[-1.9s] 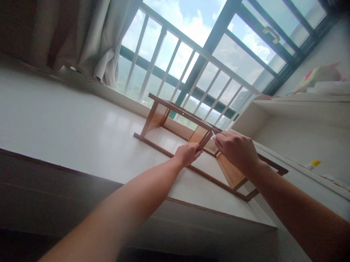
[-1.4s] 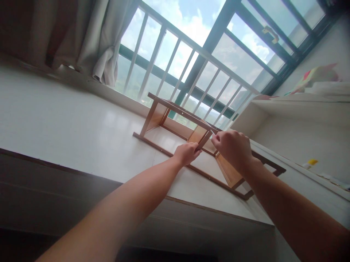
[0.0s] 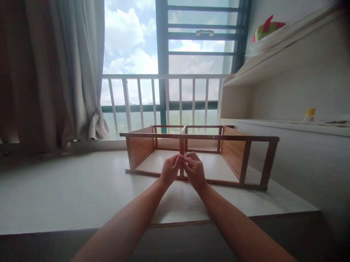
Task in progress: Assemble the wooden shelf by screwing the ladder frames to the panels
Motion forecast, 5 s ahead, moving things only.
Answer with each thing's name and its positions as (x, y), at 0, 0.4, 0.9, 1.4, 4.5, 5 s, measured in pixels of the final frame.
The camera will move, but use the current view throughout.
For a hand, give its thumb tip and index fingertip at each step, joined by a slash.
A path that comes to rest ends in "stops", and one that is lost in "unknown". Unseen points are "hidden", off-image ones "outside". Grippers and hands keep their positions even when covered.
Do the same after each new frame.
wooden shelf frame with panels: (184, 149) (184, 149) (184, 149) (184, 149) (189, 152) (188, 155)
left hand: (182, 156)/(182, 165) (183, 155)/(182, 160) (184, 157)/(182, 157) (171, 145)/(167, 147) (189, 166)/(184, 173) (192, 175)/(185, 177)

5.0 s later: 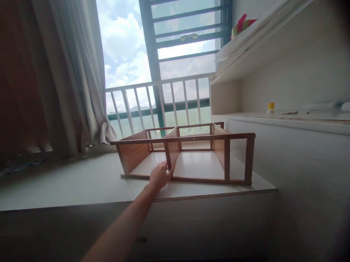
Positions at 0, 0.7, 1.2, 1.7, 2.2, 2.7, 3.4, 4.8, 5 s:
small thin screwdriver: hidden (166, 171) (162, 148) (160, 148) (159, 147) (160, 146) stops

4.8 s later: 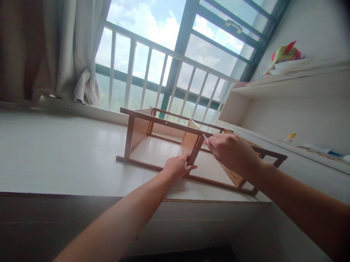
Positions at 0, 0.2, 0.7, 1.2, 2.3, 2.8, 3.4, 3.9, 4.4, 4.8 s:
right hand: (209, 143)/(213, 147) (209, 142)/(212, 146) (207, 142)/(212, 147) (205, 138)/(214, 146) (208, 141)/(214, 144) (204, 139)/(212, 149) (205, 133)/(199, 146) (206, 142)/(213, 149) (206, 141)/(213, 145) (205, 139)/(213, 145)

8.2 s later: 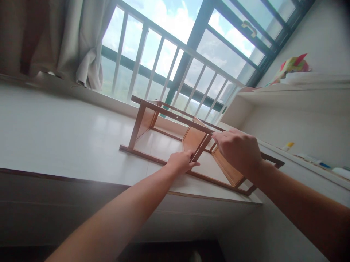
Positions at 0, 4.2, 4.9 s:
small thin screwdriver: (214, 135) (210, 229) (226, 162)
left hand: (200, 165)/(192, 158) (202, 225)/(198, 229) (174, 176)/(172, 164)
right hand: (220, 140)/(220, 141) (214, 233)/(220, 234) (230, 169)/(233, 176)

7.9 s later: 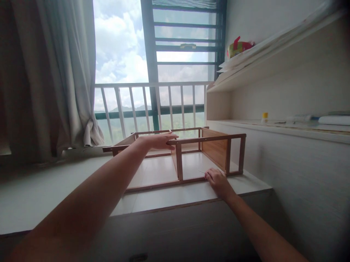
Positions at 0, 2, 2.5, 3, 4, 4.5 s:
small thin screwdriver: (207, 175) (180, 144) (182, 144) (182, 144) (178, 145) (181, 145)
right hand: (206, 173)/(207, 179) (182, 145)/(185, 153) (184, 144)/(184, 150) (182, 147)/(189, 150) (182, 146)/(185, 148) (183, 145)/(183, 151)

